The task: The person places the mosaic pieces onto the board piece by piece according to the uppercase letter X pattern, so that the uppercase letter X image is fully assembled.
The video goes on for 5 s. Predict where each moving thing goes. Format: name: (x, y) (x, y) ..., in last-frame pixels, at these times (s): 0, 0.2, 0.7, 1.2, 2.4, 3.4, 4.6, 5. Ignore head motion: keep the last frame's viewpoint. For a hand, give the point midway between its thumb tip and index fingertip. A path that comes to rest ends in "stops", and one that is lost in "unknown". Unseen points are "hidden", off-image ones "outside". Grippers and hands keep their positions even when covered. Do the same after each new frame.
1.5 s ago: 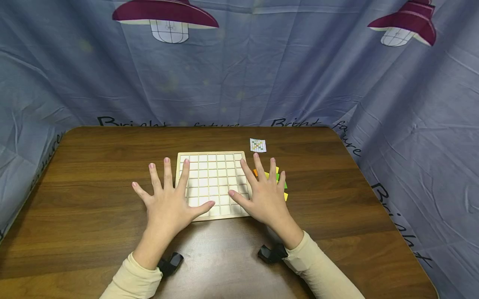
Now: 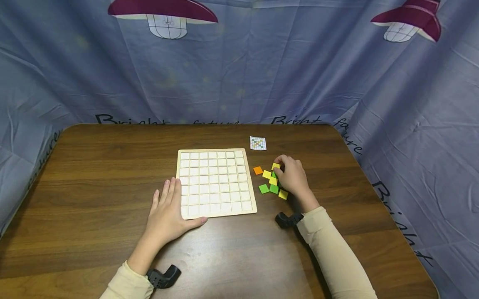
yellow square tile: (276, 166) (276, 165) (256, 160) (233, 159) stops
yellow square tile: (266, 174) (266, 174) (266, 174) (266, 174) (266, 174) (267, 174) (224, 168) (222, 169)
right hand: (279, 166) (280, 164) (259, 160) (236, 159) (236, 161) (270, 175) (227, 167) (226, 169)

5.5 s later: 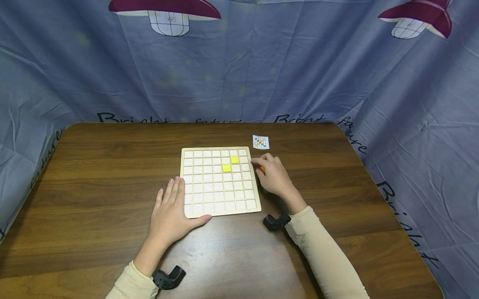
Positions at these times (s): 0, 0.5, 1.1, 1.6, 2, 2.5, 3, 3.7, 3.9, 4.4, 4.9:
orange square tile: (262, 169) (263, 170) (232, 171) (219, 175) stops
yellow square tile: (279, 179) (279, 179) (279, 179) (279, 179) (279, 179) (279, 179) (279, 179) (274, 176) (271, 174) (269, 174) (252, 171)
right hand: (257, 166) (266, 171) (235, 172) (222, 176) (221, 177) (232, 178) (281, 180) (279, 176) (276, 174) (273, 174) (255, 172)

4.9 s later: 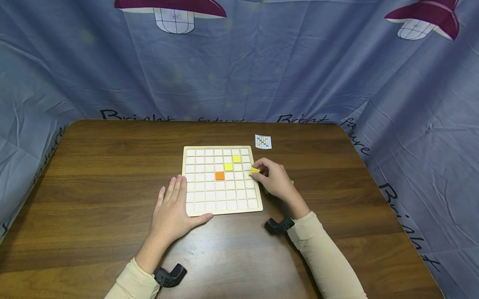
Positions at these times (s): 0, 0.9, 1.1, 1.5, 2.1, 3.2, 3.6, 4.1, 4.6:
yellow square tile: (254, 171) (209, 185) stops
yellow square tile: (288, 195) (288, 195) (288, 195) (288, 195) (288, 193) (230, 185) (202, 194) stops
right hand: (257, 172) (212, 186) (212, 187) (233, 185) (292, 195) (234, 188) (207, 195) (204, 198) (208, 201)

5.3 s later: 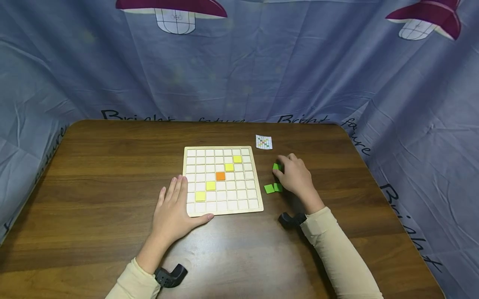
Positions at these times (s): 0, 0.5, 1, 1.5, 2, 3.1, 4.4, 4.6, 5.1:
green square tile: (276, 167) (277, 167) (243, 161) (213, 165) (209, 168) stops
green square tile: (278, 187) (278, 187) (278, 187) (278, 187) (278, 187) (277, 187) (203, 159) stops
right hand: (279, 164) (280, 167) (245, 163) (214, 166) (212, 167) (278, 184) (204, 159) stops

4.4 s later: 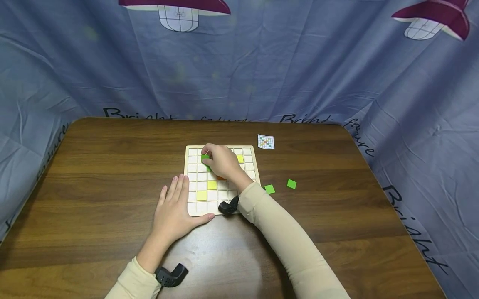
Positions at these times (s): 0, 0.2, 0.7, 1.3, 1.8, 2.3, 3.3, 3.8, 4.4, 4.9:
green square tile: (269, 189) (269, 189) (269, 189) (269, 189) (269, 189) (269, 189) (236, 182) stops
green square tile: (292, 184) (292, 184) (292, 184) (292, 184) (292, 184) (292, 184) (292, 184) (292, 184) (290, 183) (282, 182)
right hand: (205, 158) (203, 159) (202, 159) (207, 159) (234, 160) (275, 187) (240, 183) (236, 185) (285, 179) (287, 185)

